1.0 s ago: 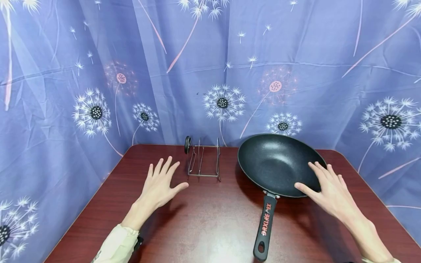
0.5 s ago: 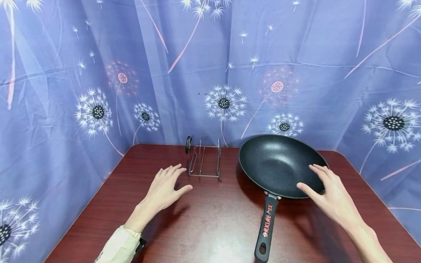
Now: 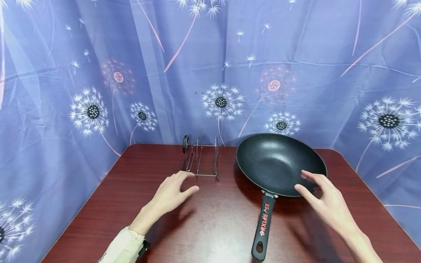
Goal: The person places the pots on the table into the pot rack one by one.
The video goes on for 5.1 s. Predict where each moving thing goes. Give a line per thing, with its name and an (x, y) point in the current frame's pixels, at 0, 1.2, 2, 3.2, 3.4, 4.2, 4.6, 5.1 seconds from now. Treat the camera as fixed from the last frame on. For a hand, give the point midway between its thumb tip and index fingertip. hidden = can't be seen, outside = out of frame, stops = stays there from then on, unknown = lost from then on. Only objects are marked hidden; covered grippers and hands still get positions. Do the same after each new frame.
left hand: (198, 182) (226, 204) (248, 223) (271, 229) (274, 231) (279, 229) (280, 227) (279, 225)
right hand: (301, 179) (291, 196) (283, 202) (270, 206) (268, 207) stops

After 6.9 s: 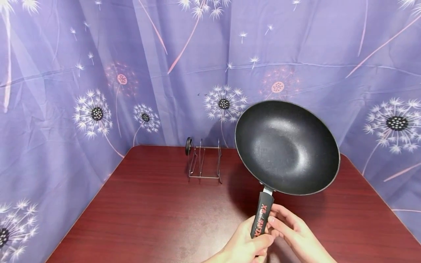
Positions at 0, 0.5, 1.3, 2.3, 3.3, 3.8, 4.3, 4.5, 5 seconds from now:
black wok with a long handle: (285, 151) (283, 141) (260, 122) (240, 108) (219, 104) (213, 104) (206, 102) (204, 102) (200, 104)
left hand: (278, 232) (271, 233) (254, 215) (234, 199) (217, 194) (210, 194) (205, 194) (203, 193) (199, 192)
right hand: (269, 214) (262, 205) (248, 190) (230, 181) (210, 178) (205, 177) (201, 175) (199, 175) (196, 174)

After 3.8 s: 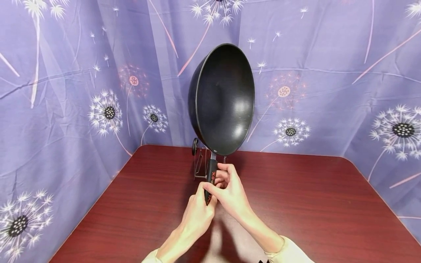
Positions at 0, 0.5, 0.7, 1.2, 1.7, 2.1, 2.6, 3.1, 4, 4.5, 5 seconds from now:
black wok with a long handle: (221, 105) (215, 103) (213, 104) (209, 105) (207, 107) (207, 110) (209, 115) (213, 117) (219, 123) (222, 128) (223, 135)
left hand: (216, 193) (212, 192) (209, 191) (205, 190) (204, 190) (204, 192) (204, 193) (208, 193) (214, 196) (215, 198) (216, 203)
right hand: (212, 176) (208, 174) (206, 174) (203, 172) (201, 173) (202, 175) (203, 176) (207, 177) (211, 181) (212, 185) (213, 189)

